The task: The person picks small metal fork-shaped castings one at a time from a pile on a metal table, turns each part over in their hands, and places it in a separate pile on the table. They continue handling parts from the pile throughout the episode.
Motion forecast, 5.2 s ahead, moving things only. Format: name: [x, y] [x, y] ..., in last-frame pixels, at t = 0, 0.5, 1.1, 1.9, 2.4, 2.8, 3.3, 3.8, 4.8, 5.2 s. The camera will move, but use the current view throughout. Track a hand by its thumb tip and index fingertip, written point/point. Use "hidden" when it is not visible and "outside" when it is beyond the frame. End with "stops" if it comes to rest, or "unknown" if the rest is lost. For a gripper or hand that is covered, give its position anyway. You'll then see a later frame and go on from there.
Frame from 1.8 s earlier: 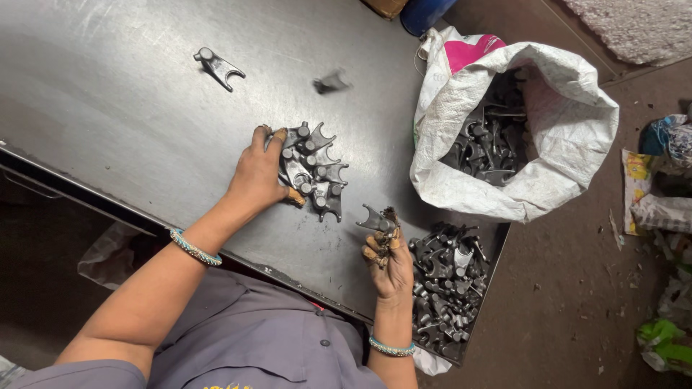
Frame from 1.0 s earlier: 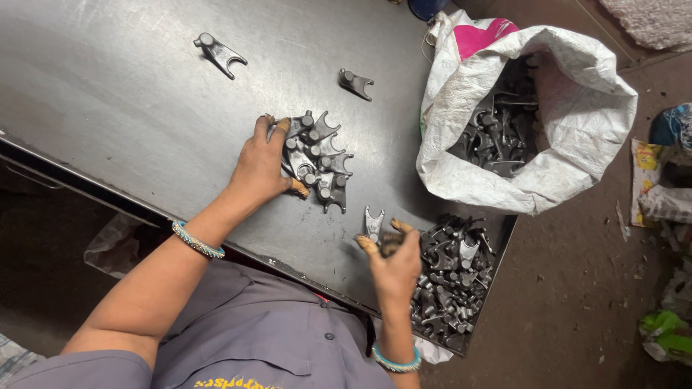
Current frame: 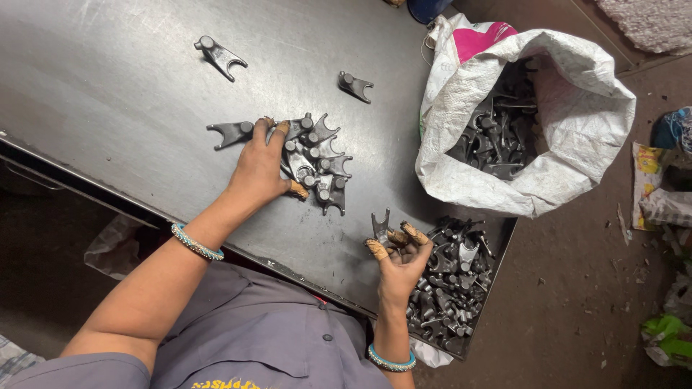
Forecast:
metal fork casting: [382, 229] [405, 247] [398, 262] hidden hidden hidden hidden hidden hidden hidden
metal fork casting: [221, 57] [221, 57] [221, 57] [221, 57] [221, 57] [221, 57] [221, 57] [221, 57] [241, 88] [268, 126]
metal fork casting: [230, 133] [230, 133] [230, 133] [230, 133] [266, 164] [295, 140] [314, 135] [307, 140] stops
metal fork casting: hidden hidden hidden hidden [273, 221] [301, 184] [314, 179] [307, 181] stops
metal fork casting: [333, 196] [333, 196] [333, 196] [333, 196] [348, 204] [367, 241] [365, 237] [369, 242] hidden hidden
metal fork casting: hidden hidden hidden hidden hidden hidden hidden hidden [339, 229] [370, 257]
left hand: [298, 187]/[285, 124] [308, 213]/[293, 150] [310, 227]/[298, 167] unknown
right hand: [373, 245]/[408, 231] [408, 270]/[402, 256] [415, 285]/[402, 272] outside [348, 244]/[370, 217] [369, 254]/[389, 245] [366, 272]/[389, 246] [377, 277]/[387, 256] [322, 236]/[344, 222] [362, 274]/[378, 264]

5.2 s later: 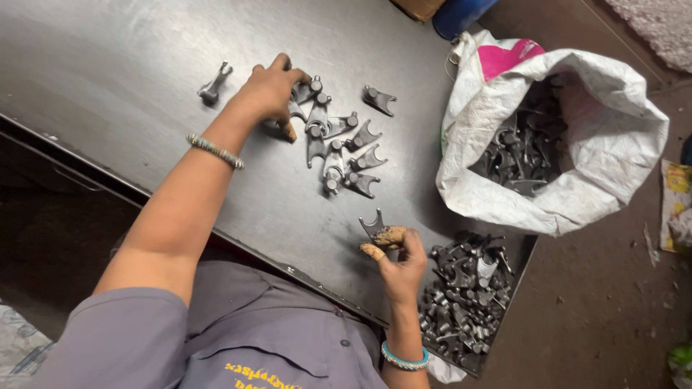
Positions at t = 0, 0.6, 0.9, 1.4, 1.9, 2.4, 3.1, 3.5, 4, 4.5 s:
metal fork casting: [378, 99] [378, 99] [378, 99] [378, 99] [378, 99] [378, 99] [378, 99] [378, 99] [405, 103] [392, 120]
metal fork casting: [318, 112] [318, 128] [327, 131] [327, 131] [327, 131] [327, 131] [327, 131] hidden hidden hidden
metal fork casting: [315, 147] [314, 158] [321, 163] [321, 163] [321, 163] [321, 163] [321, 163] [321, 163] hidden hidden
metal fork casting: [375, 229] [385, 226] [340, 216] [135, 248] hidden hidden hidden hidden hidden hidden
metal fork casting: [362, 184] [362, 184] [362, 184] [345, 190] [362, 194] [373, 232] [396, 223] [422, 203] hidden hidden
metal fork casting: [215, 84] [215, 84] [215, 84] [215, 84] [215, 84] [215, 84] [259, 81] [319, 126] hidden hidden
left hand: [286, 130]/[311, 76] [292, 165]/[293, 115] [313, 216]/[316, 201] [136, 242]/[122, 234] [105, 230]/[81, 231] [130, 113]/[92, 85] [296, 87]/[273, 64] [340, 146]/[315, 107] [351, 163]/[319, 103] [367, 104]/[342, 99]
right hand: [366, 245]/[383, 236] [402, 243]/[392, 232] [362, 216]/[354, 215] [337, 192]/[355, 175] [350, 202]/[375, 185] [359, 239]/[395, 225] [420, 231]/[407, 225] [450, 201]/[436, 206] [414, 127]/[430, 110] [397, 130]/[420, 114]

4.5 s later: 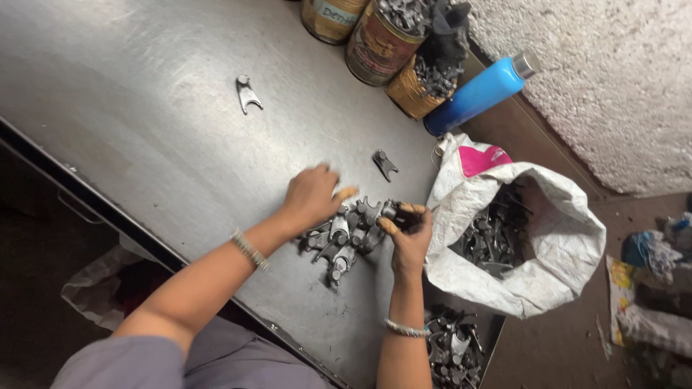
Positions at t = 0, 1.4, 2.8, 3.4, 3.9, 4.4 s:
metal fork casting: [378, 212] [400, 272] hidden hidden hidden hidden
metal fork casting: hidden hidden [361, 337] [79, 355] hidden hidden
metal fork casting: hidden hidden hidden [373, 301] [363, 315] [379, 335]
left hand: [358, 195]/[335, 186] [369, 272]/[368, 259] [360, 313]/[359, 306] [99, 340]/[97, 333] [74, 346]/[63, 342] outside/[16, 217]
right hand: [381, 219]/[403, 208] [407, 281]/[421, 274] [355, 345]/[372, 333] [357, 307]/[377, 303] [358, 327]/[385, 319] [388, 349]/[379, 328]

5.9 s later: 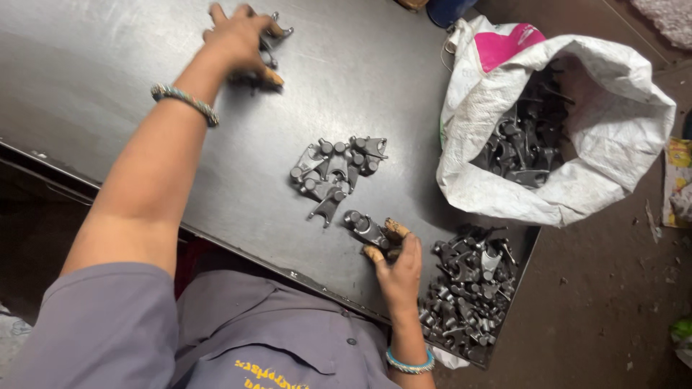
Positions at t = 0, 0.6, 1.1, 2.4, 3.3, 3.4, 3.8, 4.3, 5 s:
metal fork casting: [385, 242] [395, 239] [372, 250] hidden hidden hidden hidden hidden hidden
metal fork casting: [362, 226] [362, 226] hidden [363, 237] [399, 250] [428, 253] outside hidden hidden
metal fork casting: hidden [246, 12] [246, 12] [246, 12] [246, 12] [246, 12] [243, 13] [240, 14] [325, 119]
metal fork casting: hidden hidden hidden [139, 23] [139, 23] [139, 23] [181, 18] [223, 13] [302, 142]
left hand: [280, 87]/[287, 30] [347, 175]/[345, 156] [362, 235]/[366, 222] [336, 224]/[341, 220] [322, 190]/[307, 174] [292, 157]/[271, 135] unknown
right hand: [369, 247]/[394, 227] [397, 255]/[405, 235] [384, 258]/[371, 240] [381, 246]/[395, 218] [415, 254]/[415, 250] [443, 262]/[444, 258] outside [549, 364]/[559, 366] [364, 210]/[373, 183]

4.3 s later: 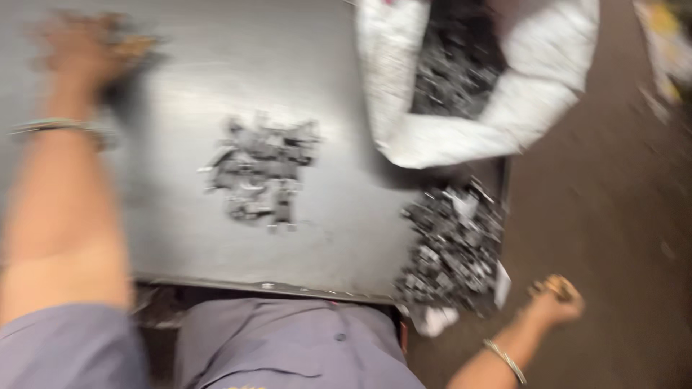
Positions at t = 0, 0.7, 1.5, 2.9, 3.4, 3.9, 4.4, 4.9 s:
metal fork casting: [130, 38] [253, 113] [304, 136] hidden hidden hidden hidden hidden
metal fork casting: [108, 43] [234, 144] hidden hidden hidden hidden hidden hidden
metal fork casting: hidden [319, 162] [351, 214] [351, 242] [323, 238] [128, 331] hidden hidden
metal fork casting: hidden hidden hidden hidden hidden [343, 209] [348, 218] [334, 242]
left hand: [160, 47]/[124, 12] [271, 159]/[240, 114] [256, 257]/[204, 179] [284, 221]/[240, 161] [308, 241]/[306, 234] [132, 318]/[111, 320] [115, 336]/[95, 345] [197, 257]/[187, 237]
right hand: [558, 273]/[568, 273] [326, 189]/[323, 159] [356, 225]/[373, 197] [370, 243]/[356, 231] [346, 240]/[340, 225] [347, 219]/[346, 193] [349, 228]/[356, 204] [354, 251]/[367, 223]

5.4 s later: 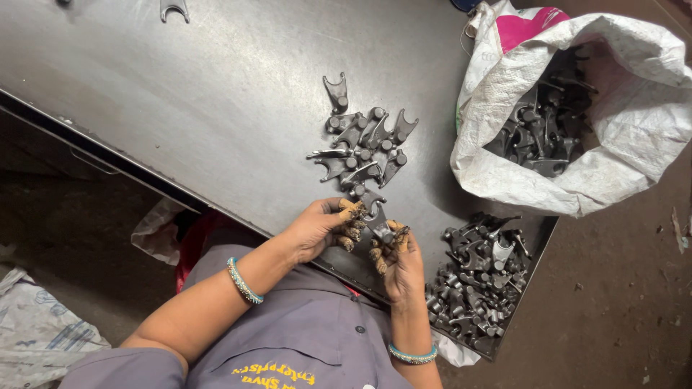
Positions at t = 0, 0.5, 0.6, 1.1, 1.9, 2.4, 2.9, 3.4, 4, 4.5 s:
metal fork casting: [379, 225] [408, 223] hidden hidden hidden hidden hidden hidden hidden hidden
metal fork casting: [368, 199] [368, 199] [368, 199] [380, 197] [381, 204] [461, 241] [498, 379] hidden hidden hidden
left hand: [351, 209]/[356, 209] [337, 204]/[334, 195] [332, 193]/[324, 181] [333, 190]/[326, 171] [359, 197]/[359, 202] [362, 161]/[352, 150] [469, 351]/[507, 366] [481, 363]/[508, 365] [332, 195]/[329, 168] [332, 146]/[333, 137]
right hand: [402, 232]/[391, 224] [439, 217]/[431, 221] [471, 205]/[463, 197] [368, 208]/[386, 186] [395, 208]/[391, 197] [474, 250]/[477, 254] [510, 370]/outside [534, 358]/[537, 368] [544, 267]/[552, 267] [354, 183]/[365, 131]

